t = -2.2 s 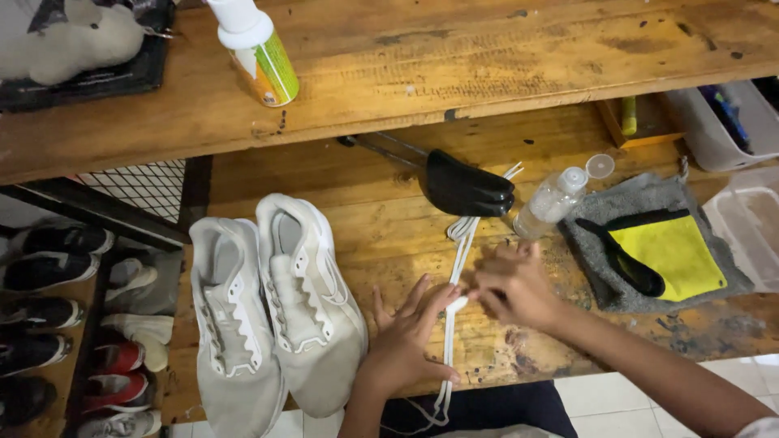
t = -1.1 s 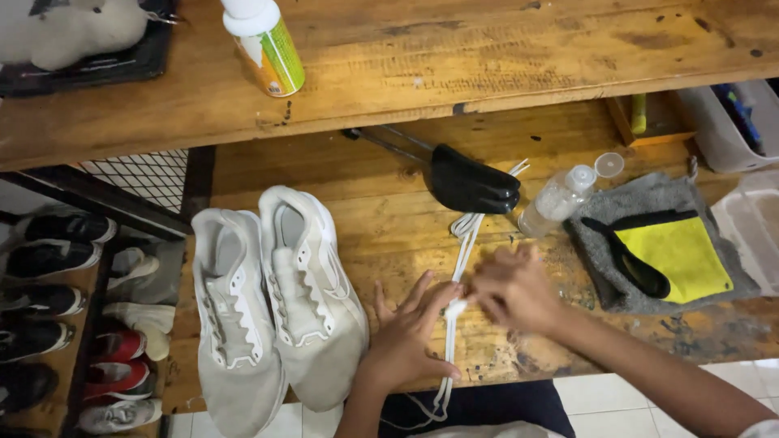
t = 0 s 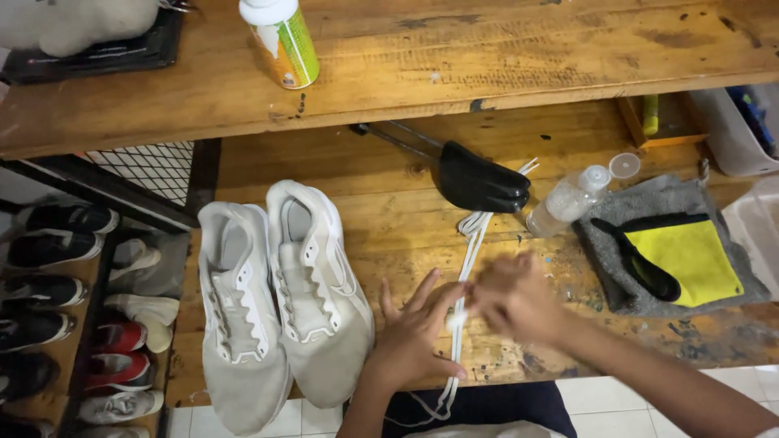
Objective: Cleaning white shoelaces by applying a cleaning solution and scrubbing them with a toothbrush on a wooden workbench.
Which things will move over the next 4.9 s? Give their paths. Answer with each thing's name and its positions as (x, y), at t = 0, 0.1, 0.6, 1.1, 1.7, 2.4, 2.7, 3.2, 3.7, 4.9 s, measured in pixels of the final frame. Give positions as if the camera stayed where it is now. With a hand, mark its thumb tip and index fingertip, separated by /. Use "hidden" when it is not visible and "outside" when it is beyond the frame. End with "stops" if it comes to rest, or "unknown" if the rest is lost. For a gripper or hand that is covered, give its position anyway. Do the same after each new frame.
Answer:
white toothbrush: (467, 310) (469, 307) (475, 297) (473, 328) (473, 315) (474, 315) (480, 289) (481, 276) (490, 263) (550, 289)
white shoelaces: (461, 298) (462, 299) (461, 295) (462, 295) (463, 292) (464, 294) (465, 296) (465, 303) (464, 292) (465, 270)
left hand: (468, 388)/(465, 289) (468, 389)/(464, 289) (468, 388)/(464, 286) (469, 391)/(465, 288) (474, 389)/(467, 289) (476, 389)/(467, 286) (474, 389)/(462, 279) (476, 358)/(448, 290) (477, 334)/(456, 271) (523, 358)/(513, 325)
right hand: (477, 303)/(475, 311) (474, 302)/(477, 307) (476, 289)/(478, 297) (474, 312)/(480, 316) (475, 313)/(479, 312) (483, 303)/(477, 304) (481, 287)/(488, 279) (486, 272)/(494, 268) (495, 262)/(509, 255) (555, 287)/(535, 291)

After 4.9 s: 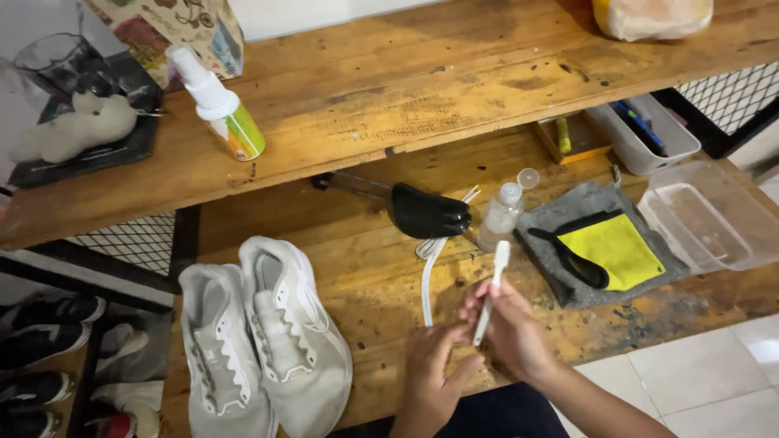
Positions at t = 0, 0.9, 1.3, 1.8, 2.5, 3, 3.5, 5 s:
white toothbrush: (492, 292) (457, 313) (464, 319) (464, 319) (467, 314) (547, 306) (712, 224) (432, 352)
clear flip-cap bottle: (500, 217) (493, 234) (500, 235) (501, 235) (506, 212) stops
white shoelaces: (426, 292) (426, 292) (426, 292) (426, 292) (426, 292) (426, 292) (429, 288) (408, 296)
left hand: (477, 356)/(464, 328) (459, 344)/(463, 353) (464, 350)/(469, 362) (465, 350)/(471, 362) (469, 350)/(476, 357) (515, 357)/(524, 356) (417, 334)/(420, 326) (444, 399)/(410, 294)
right hand: (495, 289)/(480, 296) (490, 250)/(487, 215) (500, 253)/(487, 225) (495, 254)/(483, 228) (495, 235)/(529, 188) (558, 307)/(538, 310) (738, 238)/(738, 237) (440, 315)/(446, 322)

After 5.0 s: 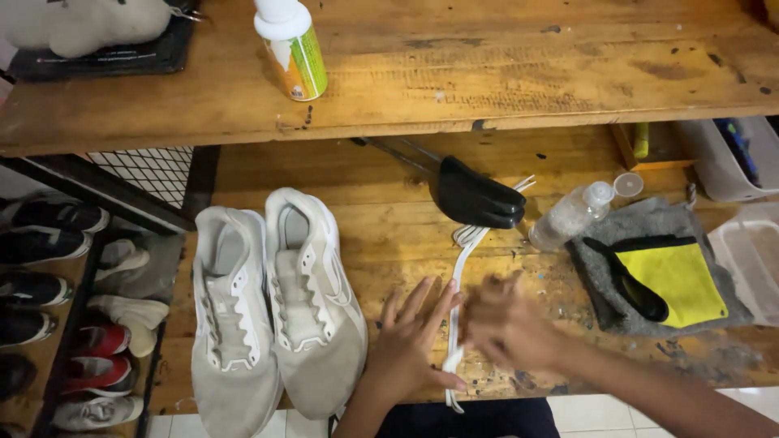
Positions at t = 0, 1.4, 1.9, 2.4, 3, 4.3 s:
white toothbrush: (461, 350) (472, 296) (464, 347) (469, 319) (476, 299) (466, 336)
right hand: (476, 313)/(482, 321) (479, 298)/(479, 304) (472, 312)/(476, 319) (479, 309)/(476, 306) (484, 295)/(479, 303) (480, 316)/(477, 313)

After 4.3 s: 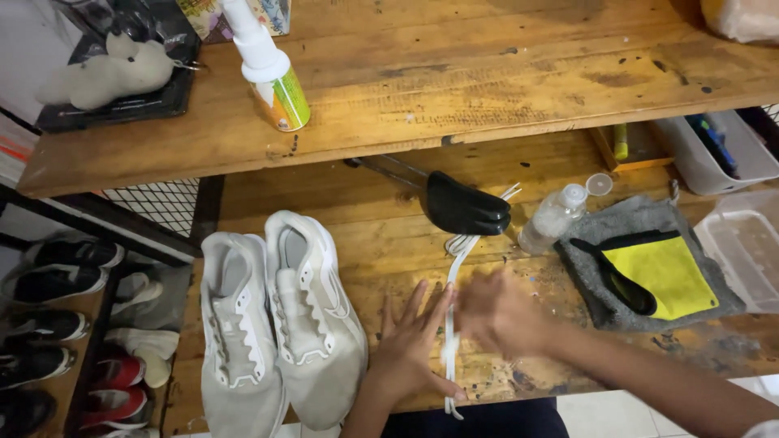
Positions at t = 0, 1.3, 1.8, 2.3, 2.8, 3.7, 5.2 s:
white toothbrush: (458, 338) (479, 297) outside outside (526, 295) (477, 296) (464, 335)
white shoelaces: (450, 292) (451, 289) (441, 278) (446, 280) (452, 296) stops
left hand: (462, 407)/(447, 285) (462, 405)/(437, 283) (435, 360)/(427, 304) (445, 362)/(430, 298) (465, 373)/(438, 294) (463, 352)/(414, 283) (467, 400)/(436, 295)
right hand: (470, 318)/(466, 315) (489, 297)/(499, 291) outside outside (546, 299)/(542, 293) (475, 312)/(467, 295) (466, 319)/(469, 315)

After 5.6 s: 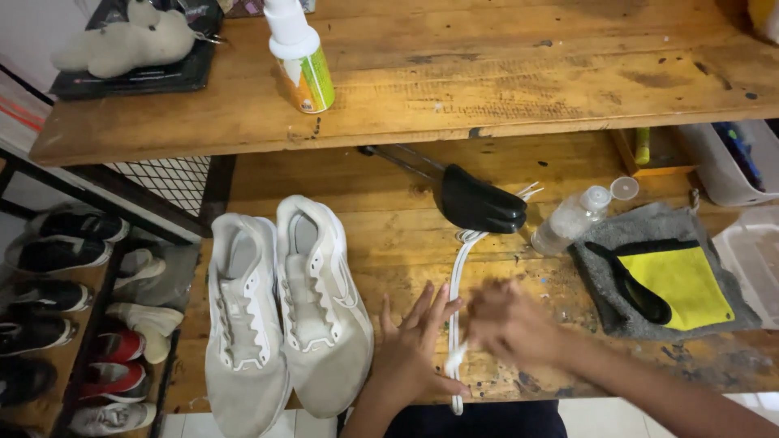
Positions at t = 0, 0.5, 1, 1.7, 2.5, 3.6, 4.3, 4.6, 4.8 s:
white toothbrush: (464, 349) (465, 344) (473, 303) (463, 357) (470, 312) (473, 309) (472, 320) (470, 322) (474, 311)
right hand: (475, 320)/(479, 333) (474, 311)/(475, 314) (483, 292)/(478, 304) (477, 304)/(479, 318) (479, 301)/(473, 302) (478, 311)/(482, 312) (484, 302)/(479, 306) (479, 310)/(479, 306) (476, 318)/(479, 310)

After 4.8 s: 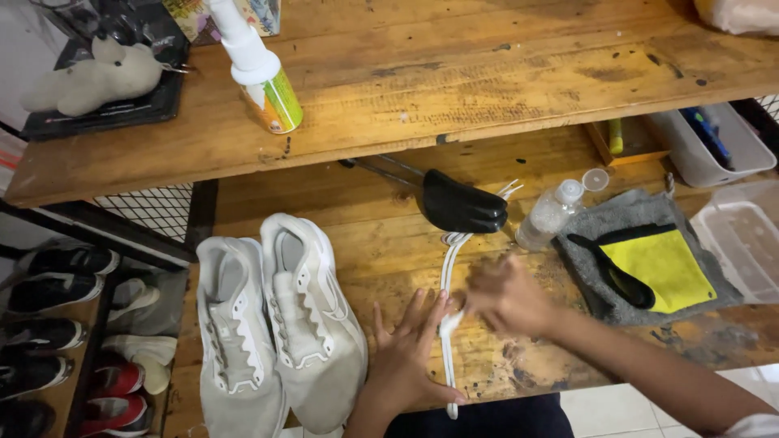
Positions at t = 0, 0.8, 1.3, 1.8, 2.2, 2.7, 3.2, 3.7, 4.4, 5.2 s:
white toothbrush: (461, 314) (460, 366) (467, 304) (450, 342) (450, 336) (461, 289) (556, 261) outside (541, 298) (470, 309)
white shoelaces: (444, 292) (448, 291) (448, 292) (448, 296) (445, 296) (456, 296) (457, 296) (459, 295) (459, 298) (454, 290)
left hand: (463, 408)/(440, 294) (462, 409)/(443, 295) (465, 411)/(438, 297) (458, 378)/(382, 307) (447, 365)/(380, 319) (457, 359)/(452, 328) (466, 363)/(460, 330) (466, 346)/(465, 305) (476, 391)/(463, 292) (470, 399)/(452, 288)
right hand: (464, 321)/(466, 312) (464, 331)/(474, 331) (480, 301)/(479, 299) (451, 331)/(443, 336) (451, 338)/(447, 332) (461, 284)/(455, 285) (563, 282)/(571, 258) outside (562, 297)/(563, 287) (480, 301)/(480, 306)

